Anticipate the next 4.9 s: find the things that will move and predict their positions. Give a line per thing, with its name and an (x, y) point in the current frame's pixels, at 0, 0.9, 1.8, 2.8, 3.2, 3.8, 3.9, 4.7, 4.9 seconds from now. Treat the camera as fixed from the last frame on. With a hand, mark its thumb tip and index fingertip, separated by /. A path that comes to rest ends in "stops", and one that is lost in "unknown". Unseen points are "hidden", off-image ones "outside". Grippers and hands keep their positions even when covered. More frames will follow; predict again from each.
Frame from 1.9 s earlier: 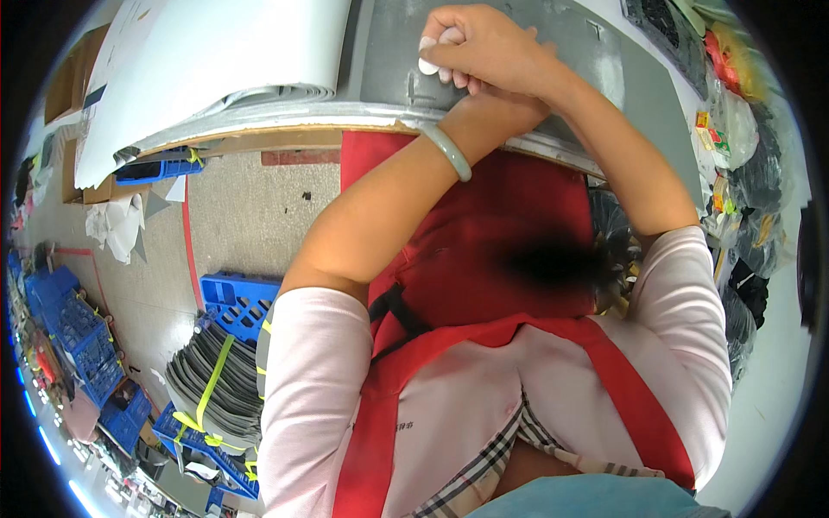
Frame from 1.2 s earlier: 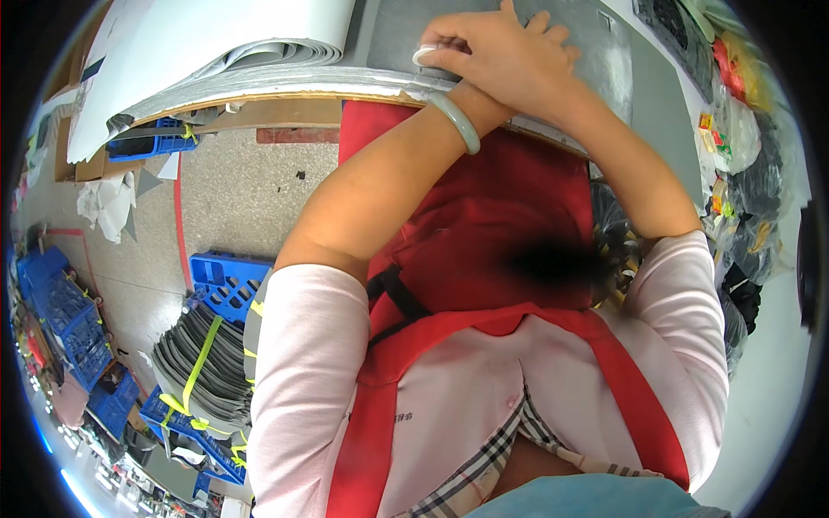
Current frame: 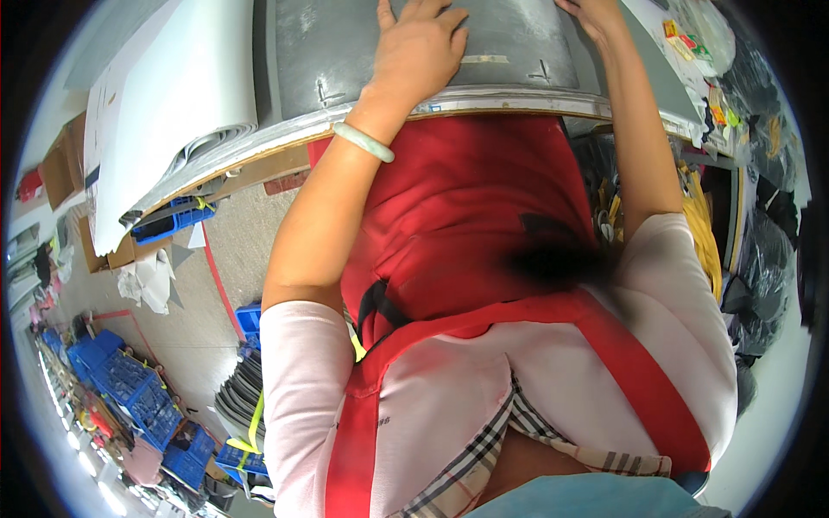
white tailor's chalk: hidden hidden (619, 15) outside hidden hidden hidden hidden hidden
gray slotted marking template: (425, 32) (439, 29) (468, 7) (441, 36) (414, 44) (411, 50) (413, 49) (404, 37) (407, 36)
gray sheet with white backing: (583, 65) (470, 62) (407, 71) (190, 88) (184, 76) stops
left hand: (463, 31)/(459, 13) (403, 89)/(417, 70) outside (112, 142)/(94, 146) (341, 99)/(330, 81) (336, 105)/(330, 93) (337, 104)/(332, 92) (334, 105)/(331, 93) (347, 105)/(337, 91)
right hand: outside outside (616, 21)/(589, 10) outside outside outside outside outside outside

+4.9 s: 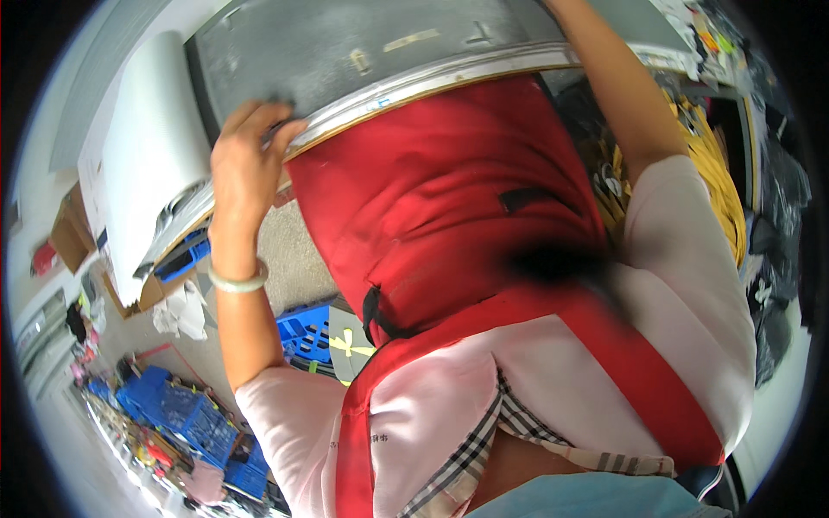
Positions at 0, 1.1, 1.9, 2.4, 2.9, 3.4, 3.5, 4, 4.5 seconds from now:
white tailor's chalk: hidden (484, 33) outside outside outside outside (244, 0) (246, 4) (262, 34)
left hand: (298, 126)/(285, 115) (404, 14)/outside (401, 14)/outside (409, 22)/outside (411, 16)/outside (415, 20)/outside (419, 18)/outside (417, 17)/outside (425, 16)/outside
right hand: outside (489, 34)/(489, 26) outside outside outside outside (241, 1)/outside outside (258, 30)/(268, 31)

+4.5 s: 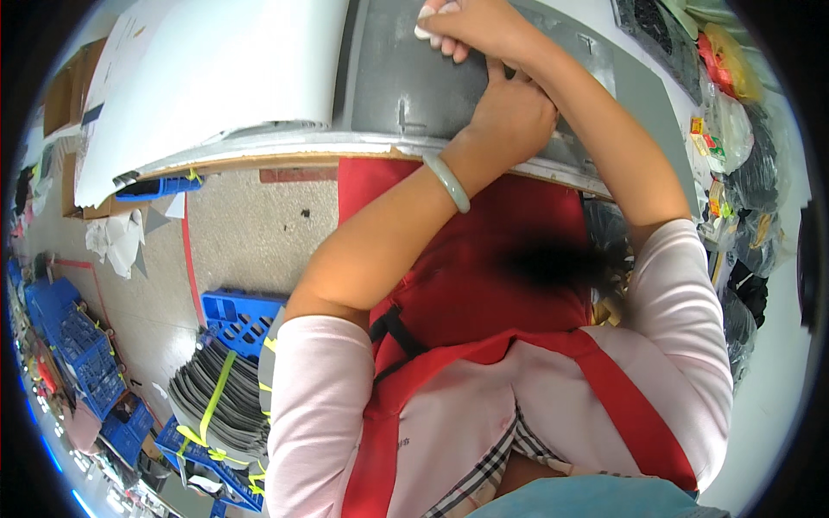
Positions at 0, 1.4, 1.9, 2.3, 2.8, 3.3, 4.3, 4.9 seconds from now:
white tailor's chalk: (425, 25) (603, 62) (594, 61) hidden hidden hidden hidden hidden
gray slotted marking template: (486, 65) (486, 65) (484, 78) (503, 71) (509, 80) (510, 85) stops
gray sheet with white backing: (641, 97) (641, 97) (641, 97) (641, 97) (520, 126) (534, 129) (532, 129) (539, 131)
left hand: (549, 108)/(547, 86) (558, 108)/(554, 91) (555, 99)/(555, 81) (484, 149)/(491, 125) (498, 146)/(500, 127) (511, 141)/(510, 131) (493, 129)/(496, 115) (464, 127)/(497, 117)
right hand: (426, 18)/(431, 26) (603, 60)/(602, 57) (611, 63)/(604, 58) (637, 57)/(627, 45) (640, 66)/(625, 51) (651, 70)/(630, 52) (635, 63)/(624, 50) (634, 64)/(628, 54)

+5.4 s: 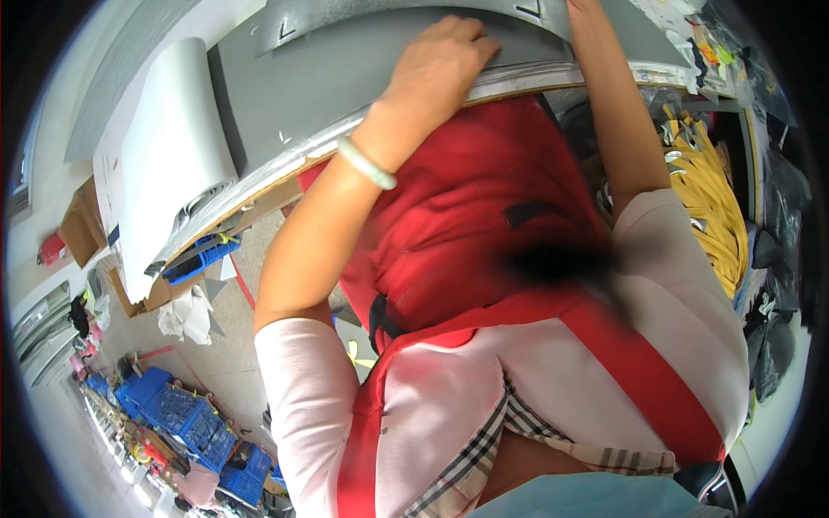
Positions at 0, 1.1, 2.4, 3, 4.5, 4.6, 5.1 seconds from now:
white tailor's chalk: hidden outside hidden hidden outside outside (486, 54)
gray slotted marking template: (402, 4) outside (377, 60) (377, 68) (375, 51) stops
gray sheet with white backing: (376, 65) (183, 114) (170, 147) stops
left hand: (463, 60)/(494, 42) (80, 182)/(84, 182) (314, 135)/(302, 120) (312, 137)/(301, 126) (413, 40)/(405, 43) (416, 36)/(410, 34) (407, 39)/(404, 21)
right hand: outside outside outside outside outside outside (489, 57)/(492, 50)

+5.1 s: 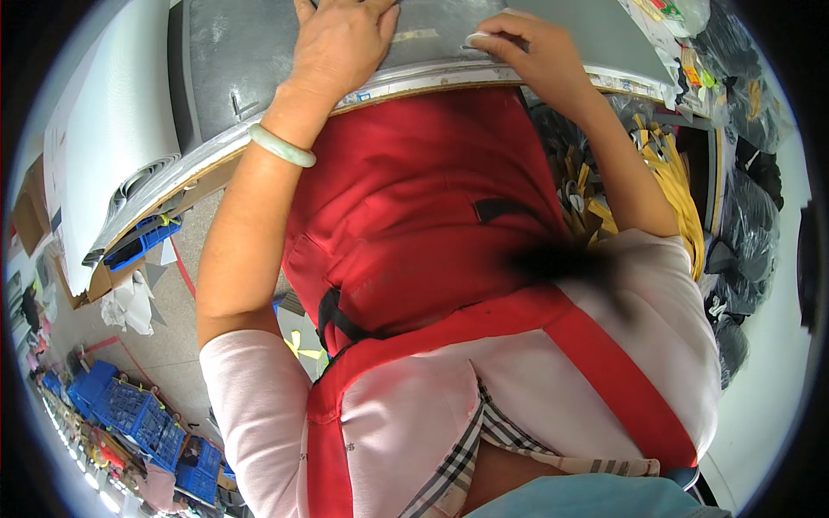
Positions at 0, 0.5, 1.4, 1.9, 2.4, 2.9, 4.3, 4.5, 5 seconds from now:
white tailor's chalk: (475, 40) (491, 29) outside outside outside hidden (239, 104) (245, 102) outside
left hand: (394, 11)/outside (394, 10)/outside (395, 20)/outside (401, 16)/outside (405, 19)/outside (409, 17)/outside (412, 12)/outside (419, 10)/outside (400, 13)/outside
right hand: (478, 43)/(481, 36) (486, 30)/(491, 27) outside outside outside outside (242, 98)/(261, 78) (248, 114)/(254, 96) outside

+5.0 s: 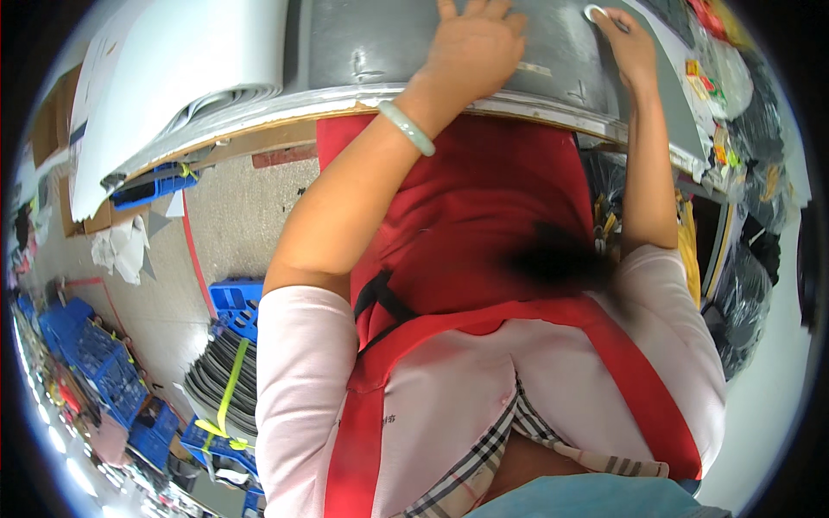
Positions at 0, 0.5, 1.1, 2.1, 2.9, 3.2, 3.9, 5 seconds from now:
white tailor's chalk: (593, 13) hidden hidden hidden hidden hidden hidden (657, 72)
gray slotted marking template: (466, 36) (480, 28) (480, 23) (480, 32) (475, 35) (476, 32) (474, 18) (541, 11)
gray sheet with white backing: (674, 104) (674, 104) (499, 66) (498, 67) (488, 65) (489, 62) (477, 62) (440, 57)
left hand: (519, 42)/(515, 20) (577, 167)/(606, 156) (460, 79)/(462, 66) (455, 80)/(459, 64) (429, 71)/(444, 65) (438, 73)/(446, 64) (411, 71)/(457, 51) outside
right hand: (597, 13)/(598, 12) outside (629, 6)/outside (630, 5)/outside outside (624, 2)/outside outside (652, 70)/(640, 56)

